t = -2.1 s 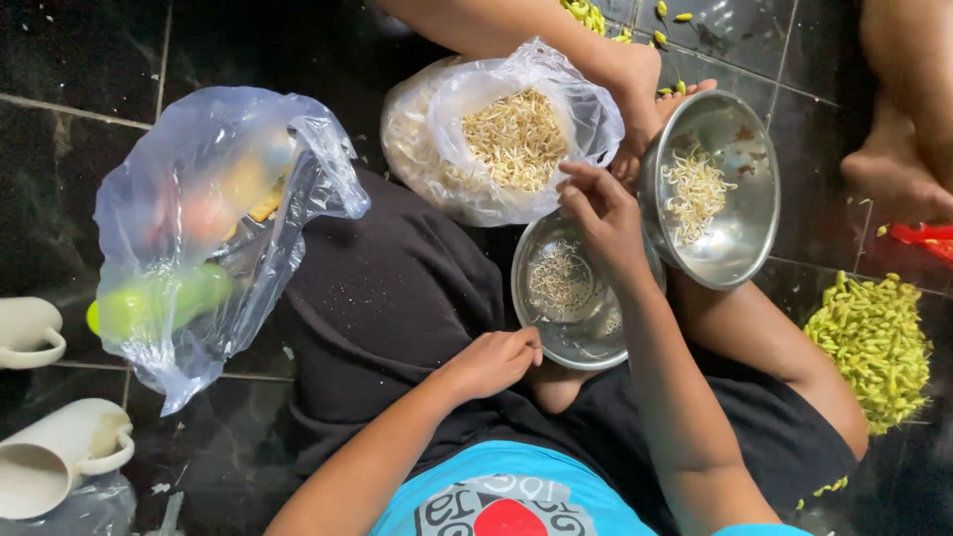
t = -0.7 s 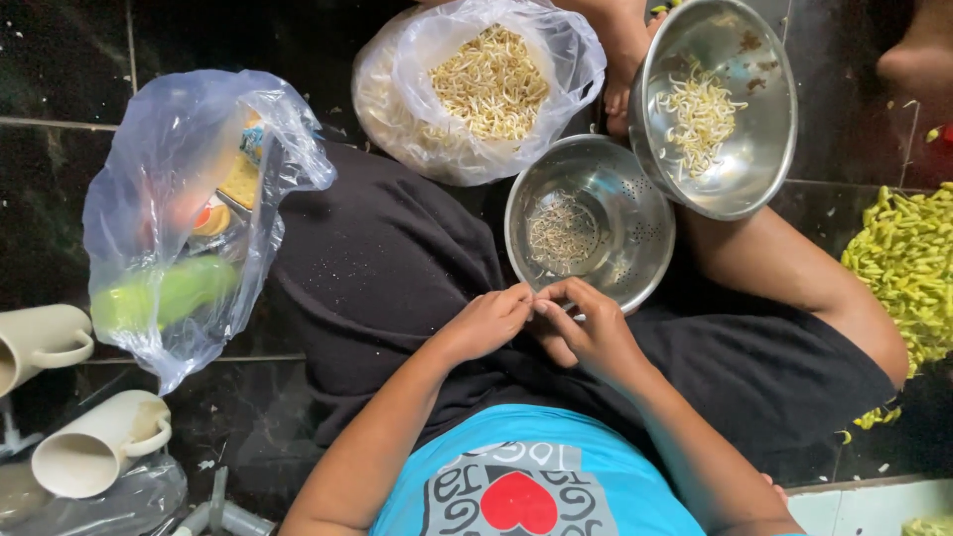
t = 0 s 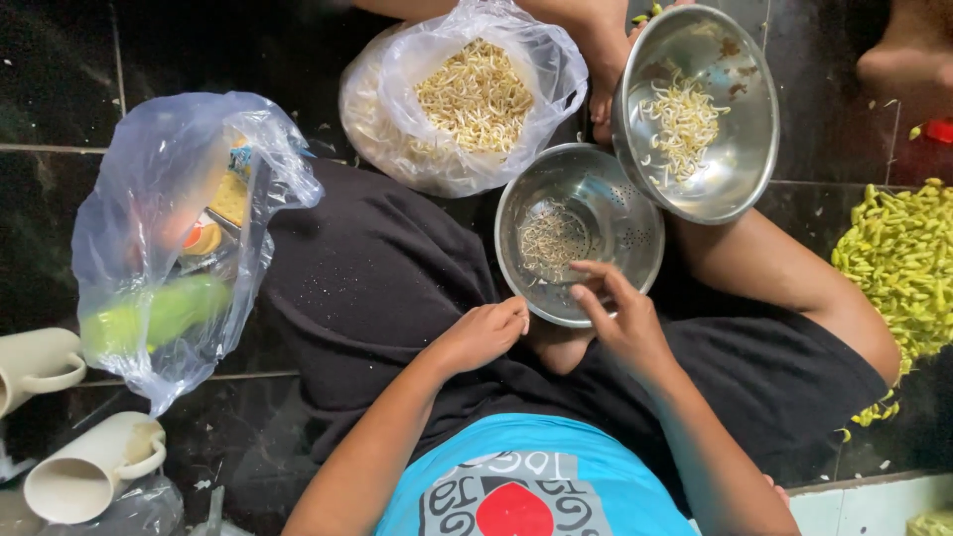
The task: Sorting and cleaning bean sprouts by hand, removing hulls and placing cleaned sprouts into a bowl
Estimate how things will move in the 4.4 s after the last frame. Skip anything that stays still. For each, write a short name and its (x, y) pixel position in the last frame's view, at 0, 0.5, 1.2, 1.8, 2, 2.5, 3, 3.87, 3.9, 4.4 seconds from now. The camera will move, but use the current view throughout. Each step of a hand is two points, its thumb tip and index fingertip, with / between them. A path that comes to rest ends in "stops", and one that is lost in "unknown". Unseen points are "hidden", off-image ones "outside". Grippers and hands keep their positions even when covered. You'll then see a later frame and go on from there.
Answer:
bean sprout: hidden hidden hidden hidden (509, 165) (529, 328) (520, 330) (511, 337) (512, 337) (518, 354)
left hand: (514, 317)/(519, 332) (510, 320)/(528, 329) (503, 318)/(518, 325) (491, 319)/(513, 326) (498, 317)/(514, 316) (508, 320)/(519, 329) (508, 323)/(531, 318) (498, 307)/(500, 320) (497, 308)/(499, 322) (520, 322)/(509, 341)
right hand: (573, 292)/(573, 272) (543, 321)/(545, 312) (506, 173)/(496, 162) (496, 128)/(494, 91) (512, 167)/(513, 133) (531, 327)/(529, 313) (537, 339)/(533, 328) (542, 361)/(535, 353) (540, 364)/(535, 357) (540, 375)/(535, 370)

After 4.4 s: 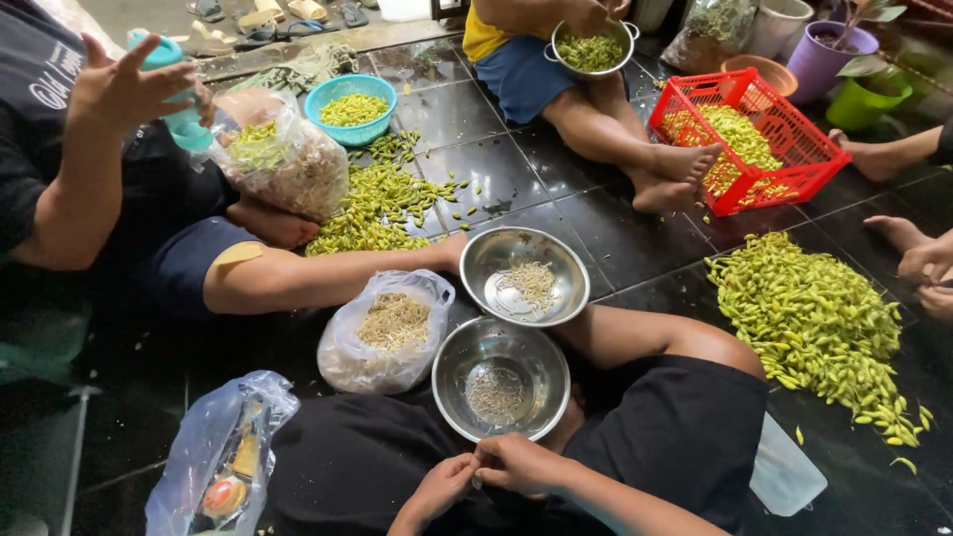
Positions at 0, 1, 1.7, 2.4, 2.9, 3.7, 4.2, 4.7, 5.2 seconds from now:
left hand: (479, 460)/(479, 482) (477, 440)/(490, 447) (460, 445)/(476, 447) (450, 447)/(468, 446) (454, 445)/(467, 448) (453, 445)/(467, 446) (457, 448)/(468, 452) (462, 448)/(463, 468) (461, 451)/(461, 470)
right hand: (483, 477)/(481, 477) (529, 310)/(533, 273) (431, 328)/(415, 324) (414, 344)/(410, 336) (385, 334)/(381, 341) (398, 330)/(395, 318) (379, 351)/(373, 342) (368, 350)/(350, 348) (370, 360)/(364, 356)

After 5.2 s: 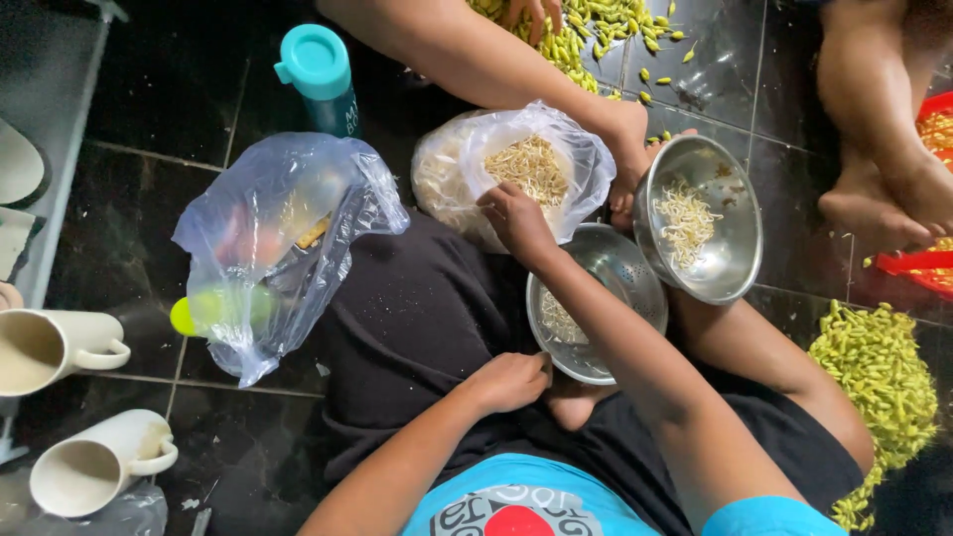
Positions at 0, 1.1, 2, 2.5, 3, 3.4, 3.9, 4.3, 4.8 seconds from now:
bean sprout: hidden (551, 196) (555, 372) (558, 374) (563, 390) hidden hidden hidden (573, 375)
left hand: (547, 373)/(530, 385) (549, 369)/(550, 372) (549, 376)/(560, 369) (548, 372)/(559, 364) (545, 382)/(554, 386) (542, 386)/(545, 398) (542, 381)/(544, 394) (537, 379)/(544, 388) (551, 374)/(564, 373)
right hand: (483, 213)/(480, 206) (540, 198)/(540, 191) (566, 388)/(566, 376) (569, 394)/(566, 382) (581, 414)/(584, 399) (583, 417)/(581, 408) (609, 369)/(608, 348) (579, 415)/(575, 401) (588, 393)/(588, 380)

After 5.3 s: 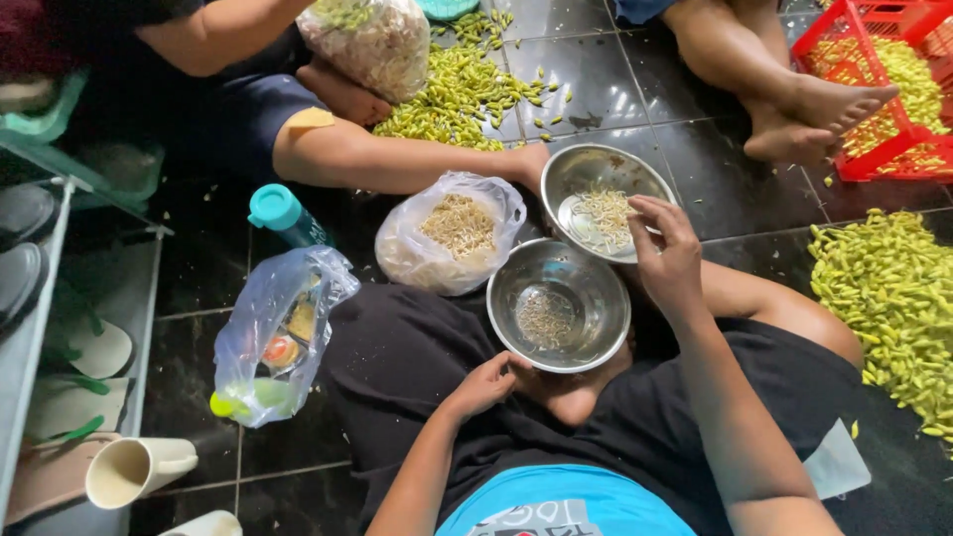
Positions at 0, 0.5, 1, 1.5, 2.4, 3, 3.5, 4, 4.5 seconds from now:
bean sprout: hidden hidden hidden (496, 262) (516, 377) (517, 382) (517, 393) hidden hidden
left hand: (509, 379)/(527, 368) (507, 378)/(523, 375) (503, 375)/(518, 368) (505, 368)/(519, 367) (518, 382)/(527, 381) (515, 380)/(518, 391) (514, 389)/(519, 400) (513, 391)/(520, 393) (508, 394)/(529, 381)
right hand: (631, 221)/(631, 201) (492, 226)/(483, 221) (470, 232)/(466, 224) (498, 258)/(492, 252) (526, 386)/(528, 378) (524, 389)/(523, 383) (548, 349)/(541, 340) (527, 394)/(520, 384) (580, 275)/(573, 260)

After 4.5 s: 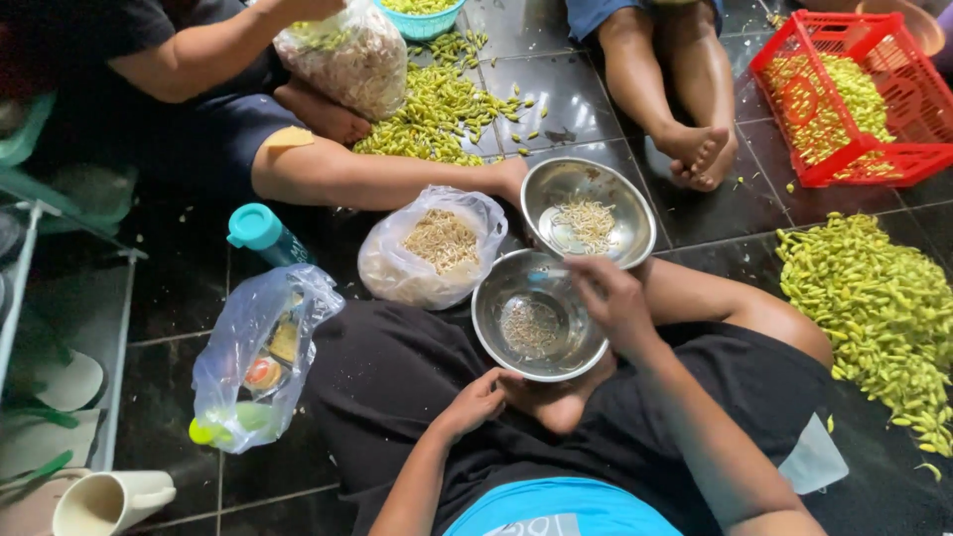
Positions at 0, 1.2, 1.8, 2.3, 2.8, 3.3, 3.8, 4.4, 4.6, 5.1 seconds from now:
bean sprout: hidden hidden (464, 260) (500, 328) (508, 379) (512, 390) (531, 325) (559, 233) (569, 199) hidden
left hand: (500, 396)/(521, 383) (489, 388)/(508, 386) (493, 385)/(510, 385) (498, 390)/(517, 384) (505, 391)/(517, 391) (508, 388)/(513, 400) (505, 388)/(512, 400) (499, 387)/(520, 388) (498, 387)/(518, 391) (488, 382)/(508, 386)
right hand: (570, 279)/(564, 263) (459, 256)/(450, 248) (468, 249)/(463, 240) (509, 331)/(502, 319) (517, 388)/(516, 383) (513, 390)/(517, 382) (521, 363)/(517, 341) (560, 303)/(541, 290) (580, 215)/(569, 202) (461, 257)/(451, 246)

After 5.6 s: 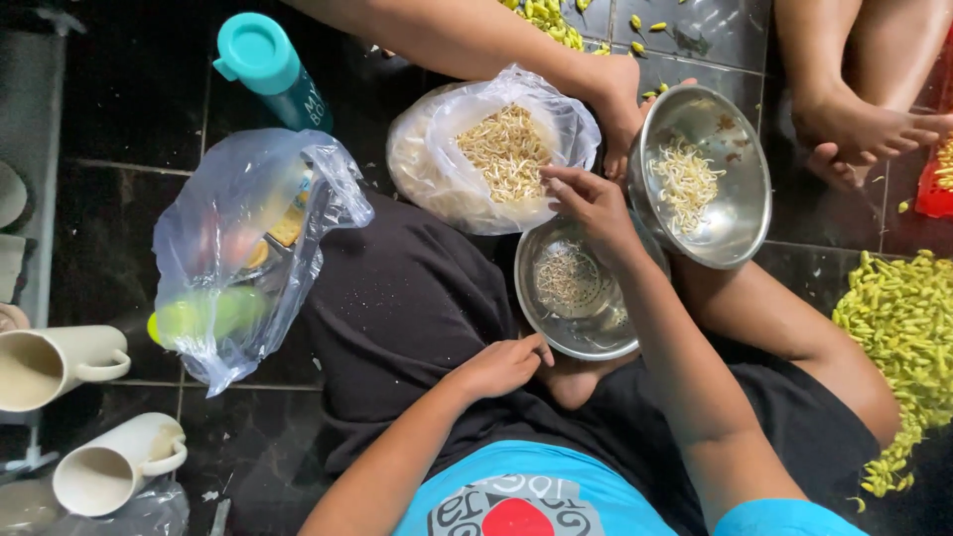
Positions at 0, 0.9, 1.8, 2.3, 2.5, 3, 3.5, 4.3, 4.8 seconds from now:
bean sprout: hidden hidden hidden hidden hidden hidden hidden (556, 274) (547, 357)
right hand: (552, 184)/(544, 167) (550, 361)/(549, 352) (545, 352)/(538, 333) (699, 247)/(698, 232) (668, 218)/(656, 192) (526, 182)/(526, 180) (521, 197)/(520, 188) (563, 281)/(556, 263) (559, 364)/(553, 358)

